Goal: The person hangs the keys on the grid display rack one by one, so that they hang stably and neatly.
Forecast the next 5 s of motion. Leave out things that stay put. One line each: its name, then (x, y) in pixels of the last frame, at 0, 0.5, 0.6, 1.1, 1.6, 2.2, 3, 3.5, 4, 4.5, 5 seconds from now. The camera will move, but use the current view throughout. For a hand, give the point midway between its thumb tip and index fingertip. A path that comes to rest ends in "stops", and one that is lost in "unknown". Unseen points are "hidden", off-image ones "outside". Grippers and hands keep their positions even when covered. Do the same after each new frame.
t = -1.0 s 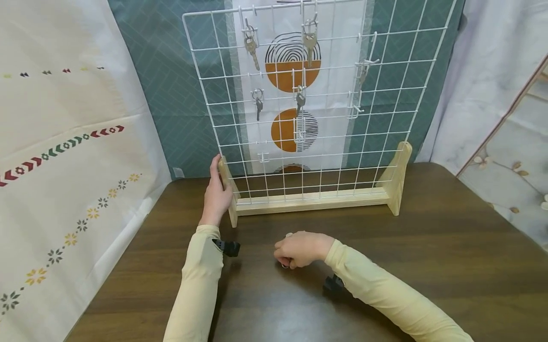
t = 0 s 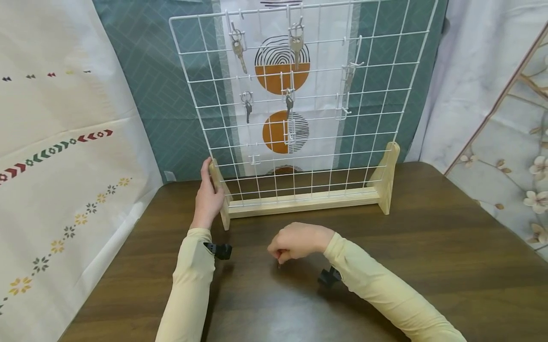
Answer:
silver key on a ring: (285, 242) (290, 230) (290, 226) (320, 170) (352, 127) (350, 122) (340, 120) stops
right hand: (278, 262) (287, 229) (288, 220) (319, 164) (351, 118) (350, 109) (345, 120) (309, 170) (282, 223) (276, 255) (277, 257)

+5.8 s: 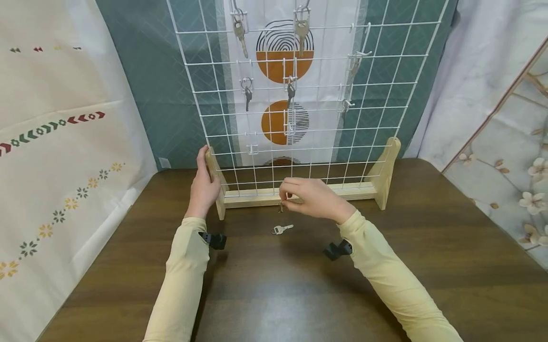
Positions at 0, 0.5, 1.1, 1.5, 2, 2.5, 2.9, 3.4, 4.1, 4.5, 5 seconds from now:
silver key on a ring: (282, 205) (305, 153) (293, 140) (290, 141) (289, 137) stops
silver key on a ring: (283, 229) (283, 229) (283, 229) (283, 229) (283, 229) (283, 229) (283, 229) (276, 230) (275, 225) (274, 223) (260, 183)
right hand: (282, 202) (300, 143) (290, 128) (291, 128) (291, 144) (281, 188) (267, 231) (272, 234) (274, 231) (272, 220) (254, 175)

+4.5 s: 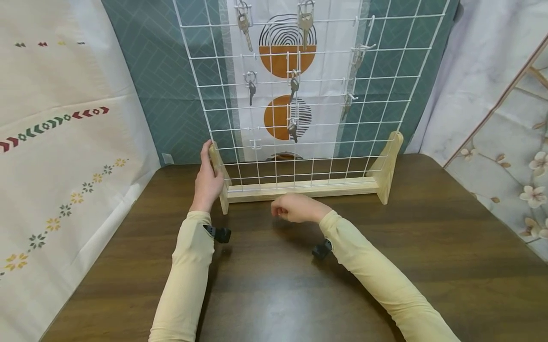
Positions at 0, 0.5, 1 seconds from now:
silver key on a ring: (277, 217) (263, 178) (253, 155)
right hand: (275, 214) (258, 169) (250, 147)

